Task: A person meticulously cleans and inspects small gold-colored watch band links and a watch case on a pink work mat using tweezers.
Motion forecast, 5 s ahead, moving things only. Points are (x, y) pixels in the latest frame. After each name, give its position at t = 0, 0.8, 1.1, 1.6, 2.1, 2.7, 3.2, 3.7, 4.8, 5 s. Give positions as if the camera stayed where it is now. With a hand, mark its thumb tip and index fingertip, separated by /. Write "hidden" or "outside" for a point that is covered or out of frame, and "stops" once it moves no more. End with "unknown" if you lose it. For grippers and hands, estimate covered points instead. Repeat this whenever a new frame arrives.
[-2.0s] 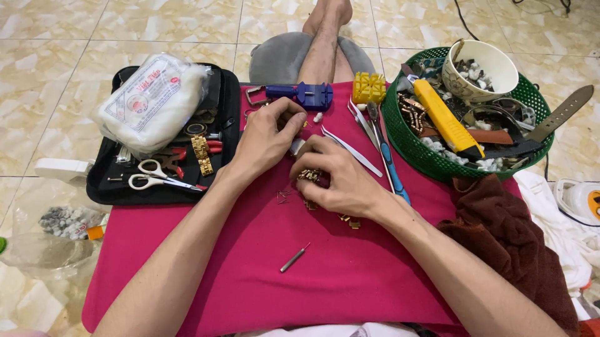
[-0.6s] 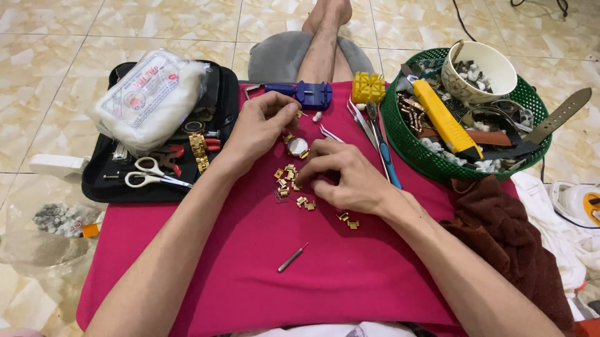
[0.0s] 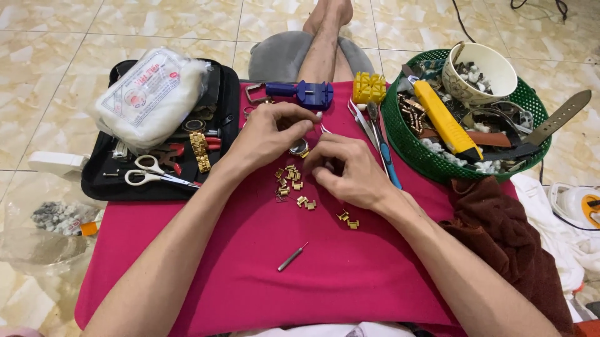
gold watch case: (298, 147) (298, 147) (298, 147) (298, 147) (298, 147) (298, 147) (298, 147) (310, 152) (314, 148) (315, 141)
bunch of gold band links: (290, 175) (290, 175) (290, 175) (306, 173) (301, 176) (296, 172) (304, 172) stops
left hand: (310, 126)/(318, 119) (299, 117)/(306, 113) (299, 119)/(308, 117) (301, 125)/(307, 118) (300, 125)/(309, 117) (300, 124)/(309, 118) (300, 125)/(309, 117) (298, 118)/(309, 114) (278, 109)/(292, 103) (283, 114)/(296, 107)
right hand: (316, 171)/(305, 169) (333, 145)/(324, 139) (310, 163)/(307, 157) (291, 184)/(287, 170) (301, 162)/(296, 163) (301, 167)/(297, 164) (306, 159)/(304, 155) (309, 163)/(305, 135) (319, 146)/(314, 132) (319, 141)/(316, 130)

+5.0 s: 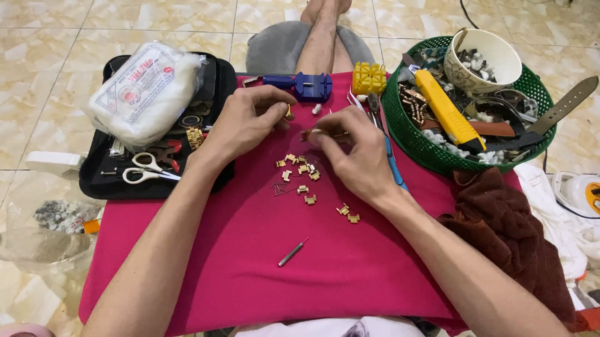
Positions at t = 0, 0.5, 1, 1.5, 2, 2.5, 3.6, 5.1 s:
small gold watch link: (289, 112) (298, 131) (299, 131) (296, 125) (307, 110) hidden hidden (335, 120)
left hand: (281, 107)/(295, 100) (292, 128)/(304, 122) (295, 132)/(305, 124) (299, 137)/(304, 123) (310, 114)/(311, 104) (317, 134)/(323, 119) (318, 137)/(322, 124) (313, 154)/(318, 125)
right hand: (318, 135)/(315, 123) (327, 132)/(323, 118) (327, 131)/(324, 121) (327, 133)/(320, 123) (321, 130)/(316, 123) (339, 120)/(335, 118) (336, 122)/(329, 119) (329, 132)/(323, 113)

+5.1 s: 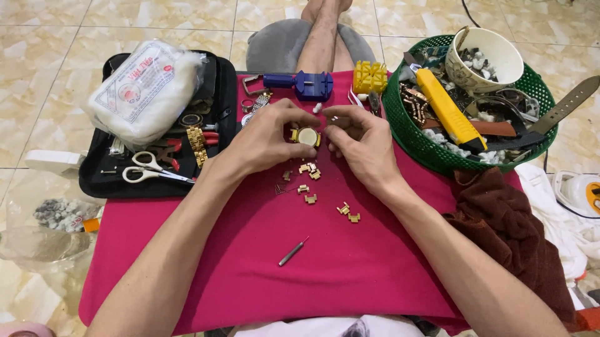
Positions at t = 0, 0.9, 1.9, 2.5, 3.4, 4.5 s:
gold watch case: (307, 137) (310, 124) (310, 121) (309, 120) stops
small gold watch link: (335, 119) (330, 115) (324, 119) (323, 120) (325, 123) (321, 127)
left hand: (313, 153)/(317, 124) (317, 135)/(318, 113) (316, 131)/(319, 107) (315, 131)/(319, 106) (318, 133)/(320, 107) (315, 135)/(319, 119)
right hand: (329, 131)/(323, 112) (334, 122)/(330, 108) (331, 125)/(325, 111) (330, 126)/(325, 114) (331, 129)/(338, 109) (329, 131)/(332, 121)

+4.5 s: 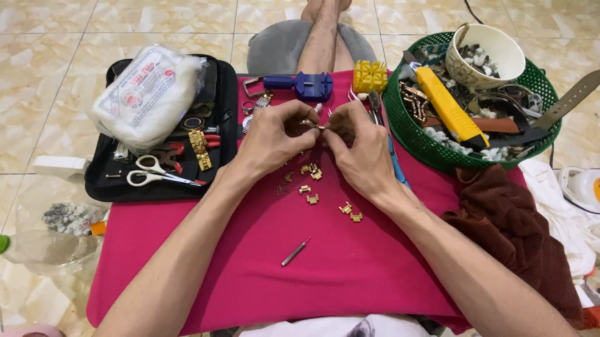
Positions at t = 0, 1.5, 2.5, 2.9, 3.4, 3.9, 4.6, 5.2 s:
gold watch case: (306, 124) (300, 123) (300, 123) (295, 117) (300, 120) stops
small gold watch link: (321, 127) (313, 125) (310, 119) (308, 117) (310, 117) (312, 117) (315, 119) hidden
left hand: (315, 135)/(319, 119) (312, 132)/(315, 119) (315, 130)/(317, 118) (309, 123)/(310, 109) (313, 126)/(316, 113) stops
right hand: (329, 131)/(331, 121) (335, 131)/(328, 121) (326, 128)/(321, 121) (323, 129)/(318, 122) (330, 125)/(324, 119) (328, 128)/(324, 120) stops

